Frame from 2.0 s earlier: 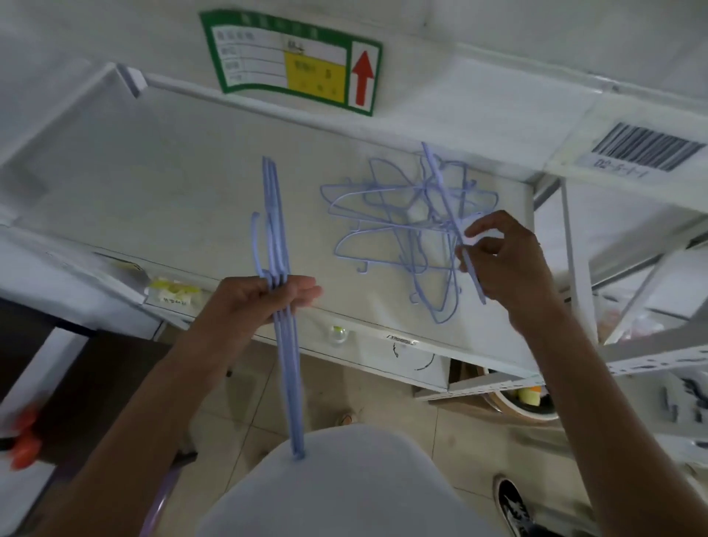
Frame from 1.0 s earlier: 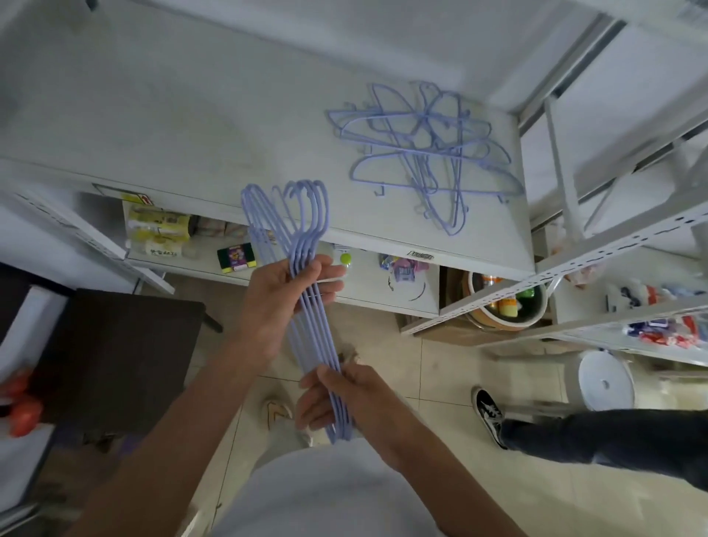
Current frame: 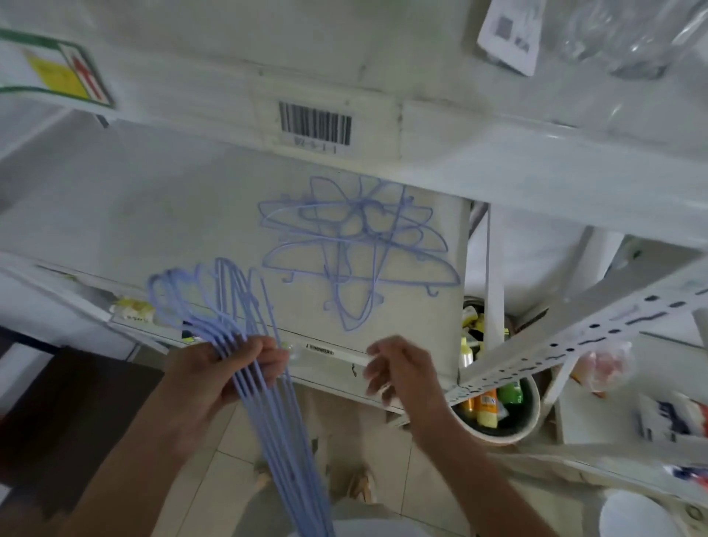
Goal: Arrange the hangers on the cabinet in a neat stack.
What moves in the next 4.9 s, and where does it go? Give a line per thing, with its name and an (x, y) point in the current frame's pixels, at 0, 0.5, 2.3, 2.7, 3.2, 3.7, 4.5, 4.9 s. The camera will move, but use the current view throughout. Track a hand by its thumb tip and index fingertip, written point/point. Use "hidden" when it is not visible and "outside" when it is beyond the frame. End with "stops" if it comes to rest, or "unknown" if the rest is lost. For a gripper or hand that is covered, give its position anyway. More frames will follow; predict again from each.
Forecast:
bundle of lavender hangers: (260, 399) (261, 403) (233, 456) (249, 433) (268, 470) (240, 469) outside outside
lavender plastic hanger: (352, 219) (352, 219) (350, 246) (374, 250) (383, 269) (333, 255) (278, 311) (168, 452)
lavender plastic hanger: (345, 249) (345, 249) (333, 301) (321, 297) (309, 312) stops
left hand: (252, 346)/(272, 344) (257, 362)/(274, 360) (240, 434)/(254, 431) (232, 390)/(252, 383) (256, 429)/(270, 423) (223, 411)/(241, 406) outside outside/(48, 455)
right hand: (383, 350)/(368, 361) (369, 248)/(381, 248) (383, 220)/(379, 222) (385, 232)/(387, 237) (406, 286)/(400, 289) (367, 290)/(361, 296) (247, 279)/(266, 274) (49, 375)/(20, 373)

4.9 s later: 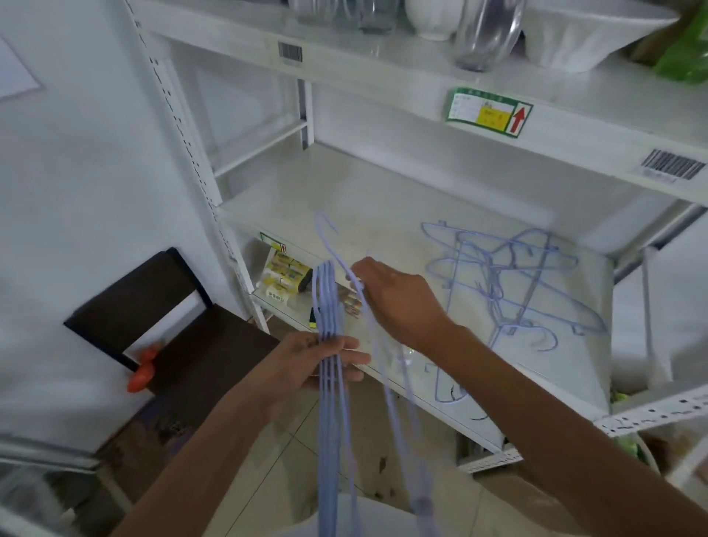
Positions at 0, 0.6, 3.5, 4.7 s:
bundle of lavender hangers: (330, 399) (320, 409) (328, 342) (331, 384)
lavender plastic hanger: (389, 382) (337, 400) hidden hidden
lavender plastic hanger: (470, 312) (470, 312) (468, 266) (352, 390)
left hand: (343, 337)/(357, 345) (345, 346)/(359, 351) (354, 313)/(349, 314) (368, 328)/(381, 335)
right hand: (371, 292)/(361, 284) (358, 342)/(348, 297) (523, 285)/(529, 288) (396, 324)/(380, 321)

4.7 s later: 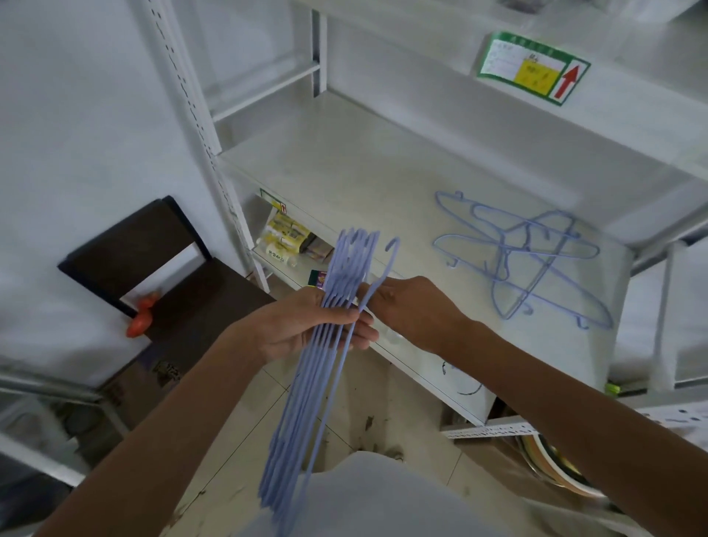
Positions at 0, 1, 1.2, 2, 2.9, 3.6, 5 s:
bundle of lavender hangers: (315, 365) (367, 326) (368, 338) (387, 328) (401, 320) (398, 345) hidden
left hand: (360, 311)/(373, 318) (387, 277)/(400, 271) (392, 290)/(411, 285) (408, 285)/(414, 290) (422, 287)/(441, 299) (421, 303)/(436, 312) unknown
right hand: (391, 307)/(375, 301) (354, 341)/(338, 351) (347, 350)/(330, 368) (375, 378)/(364, 412) (403, 370)/(408, 418) (375, 394)/(350, 399) (550, 253)/(543, 259)

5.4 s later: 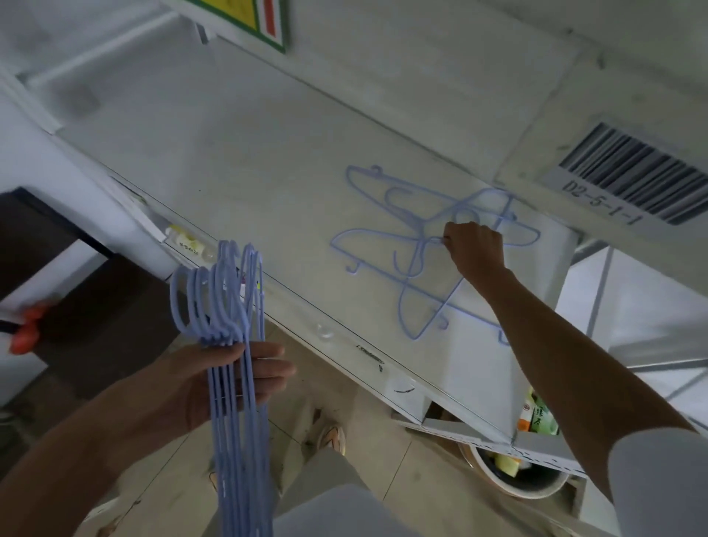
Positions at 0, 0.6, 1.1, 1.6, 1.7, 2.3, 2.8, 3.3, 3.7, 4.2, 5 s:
bundle of lavender hangers: hidden (193, 427) (123, 476) outside outside outside (321, 497) (283, 403) (272, 382) (242, 421) outside
lavender plastic hanger: (437, 210) (403, 228) (161, 470) hidden hidden hidden hidden hidden hidden hidden hidden
lavender plastic hanger: (448, 260) (448, 260) (448, 260) (448, 260) (448, 260) (448, 260) (448, 260) (448, 260) (446, 258) (417, 259) (174, 494)
right hand: (448, 239)/(455, 243) (415, 249)/(427, 254) (160, 444)/(181, 419) outside outside outside outside (457, 343)/(440, 342) (413, 227)/(429, 237) (418, 239)/(420, 246) (106, 487)/(127, 473)

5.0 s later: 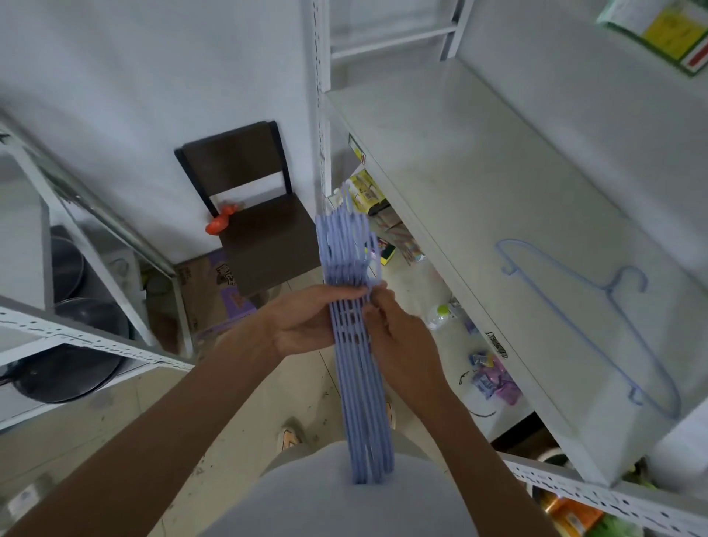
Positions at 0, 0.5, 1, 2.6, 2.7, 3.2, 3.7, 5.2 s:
bundle of lavender hangers: (354, 349) (372, 335) (370, 305) (416, 288) (408, 284) (295, 278) (245, 295) (326, 283)
lavender plastic hanger: (378, 338) (390, 318) hidden hidden hidden hidden hidden hidden
lavender plastic hanger: (591, 318) (591, 318) (591, 318) (540, 324) (513, 312) (430, 240) (337, 266) hidden
left hand: (367, 295)/(385, 290) (400, 282)/(421, 278) (391, 242)/(408, 248) (432, 231)/(440, 235) (428, 223)/(439, 230) (314, 196)/(339, 208) (255, 221)/(286, 225) (342, 214)/(363, 225)
right hand: (369, 302)/(362, 308) (382, 301)/(349, 325) (359, 355)/(328, 368) (558, 292)/(566, 297) (532, 282)/(542, 286) (462, 220)/(467, 216) (356, 195)/(348, 199) (307, 373)/(294, 383)

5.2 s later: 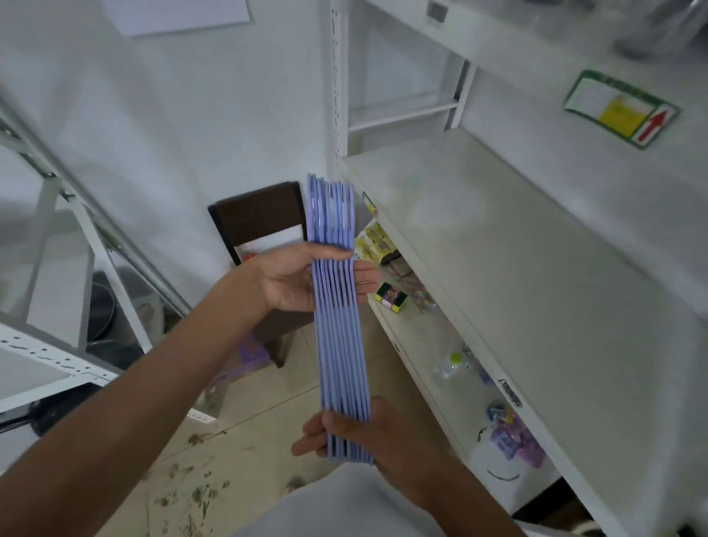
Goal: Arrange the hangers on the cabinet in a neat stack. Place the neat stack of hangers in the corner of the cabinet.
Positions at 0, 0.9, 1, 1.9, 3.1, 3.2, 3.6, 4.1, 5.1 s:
bundle of lavender hangers: (338, 321) (425, 334) (433, 334) (593, 328) (575, 332) (584, 332) (578, 329) (572, 332) (591, 355)
left hand: (354, 260)/(373, 270) (442, 288)/(456, 285) (452, 291)/(468, 288) (619, 301)/(636, 301) (536, 319)/(555, 278) (527, 310)/(574, 261) (558, 314)/(568, 290) (561, 328)/(562, 308) (604, 349)/(582, 319)
right hand: (319, 405)/(307, 415) (408, 370)/(392, 378) (415, 366)/(397, 373) (593, 386)/(571, 377) (596, 368)/(597, 381) (596, 369)/(597, 380) (602, 365)/(609, 379) (614, 377)/(645, 365) (663, 401)/(685, 394)

